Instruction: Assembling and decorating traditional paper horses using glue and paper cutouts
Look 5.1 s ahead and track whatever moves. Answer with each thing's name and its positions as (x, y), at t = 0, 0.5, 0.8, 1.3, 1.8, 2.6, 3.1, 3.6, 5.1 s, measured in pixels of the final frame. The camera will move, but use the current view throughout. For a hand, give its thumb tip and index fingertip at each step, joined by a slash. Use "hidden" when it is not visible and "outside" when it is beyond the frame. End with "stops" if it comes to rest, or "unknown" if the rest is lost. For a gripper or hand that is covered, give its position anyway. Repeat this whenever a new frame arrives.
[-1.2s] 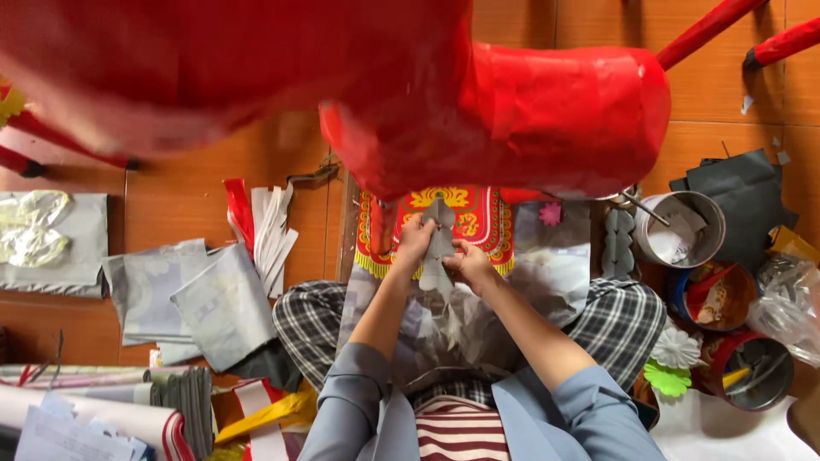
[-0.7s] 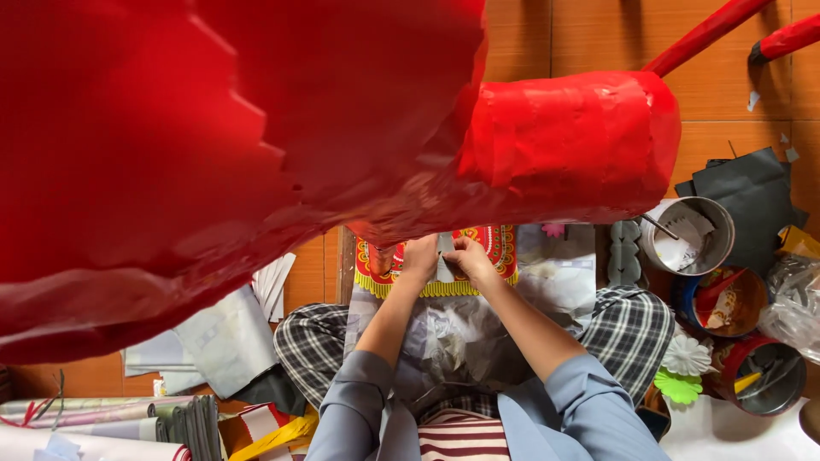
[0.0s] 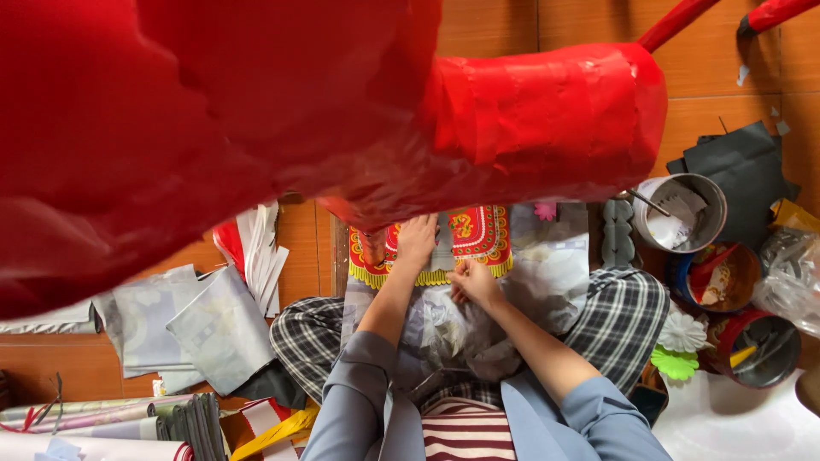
gray scalloped paper cutout: (443, 239) (433, 226) (436, 228) (436, 228) (436, 228) (436, 228) (436, 228) (436, 228) (444, 234)
red and yellow fringed paper saddle panel: (430, 238) (430, 238) (430, 238) (430, 238) (430, 238) (430, 238) (430, 238) (430, 238) (454, 233)
left hand: (438, 228)/(436, 213) (428, 274)/(436, 255) (438, 284)/(444, 277) (521, 395)/(525, 373) (509, 358)/(514, 356) unknown
right hand: (449, 273)/(456, 271) (450, 283)/(437, 265) (464, 316)/(456, 308) (527, 372)/(525, 377) (510, 378)/(516, 389) (457, 301)/(459, 307) unknown

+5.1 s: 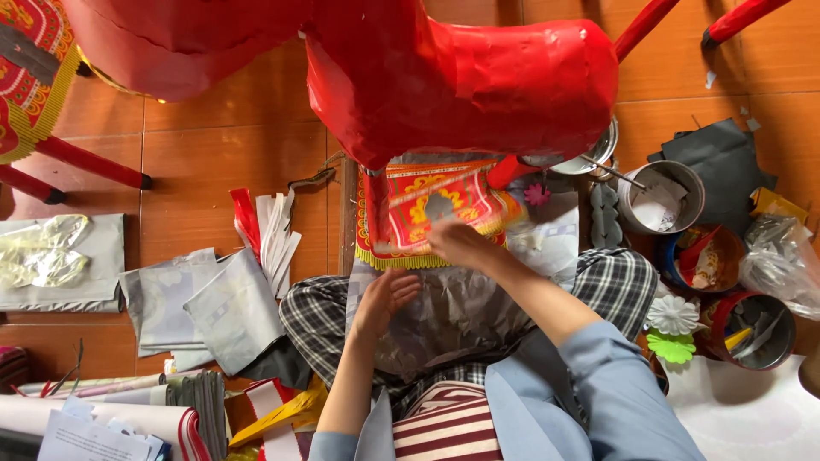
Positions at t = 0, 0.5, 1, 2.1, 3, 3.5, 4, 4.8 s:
gray scalloped paper cutout: (439, 213) (452, 293) (438, 246) (469, 173) (473, 173) (472, 168) (474, 175) (474, 178)
red and yellow fringed paper saddle panel: (448, 211) (453, 297) (434, 248) (465, 173) (468, 164) (466, 158) (464, 169) (466, 171)
left hand: (391, 265)/(408, 268) (415, 266)/(411, 255) (344, 203)/(354, 207) (365, 153)/(351, 160) (552, 86)/(521, 38) (540, 86)/(512, 47) (539, 87)/(510, 48) (536, 88)/(520, 45)
right hand: (436, 250)/(438, 247) (432, 350)/(428, 335) (538, 215)/(536, 204) (585, 125)/(589, 128) (580, 120)/(585, 126) (579, 116)/(588, 123) (579, 154)/(575, 144) (552, 151)/(557, 160)

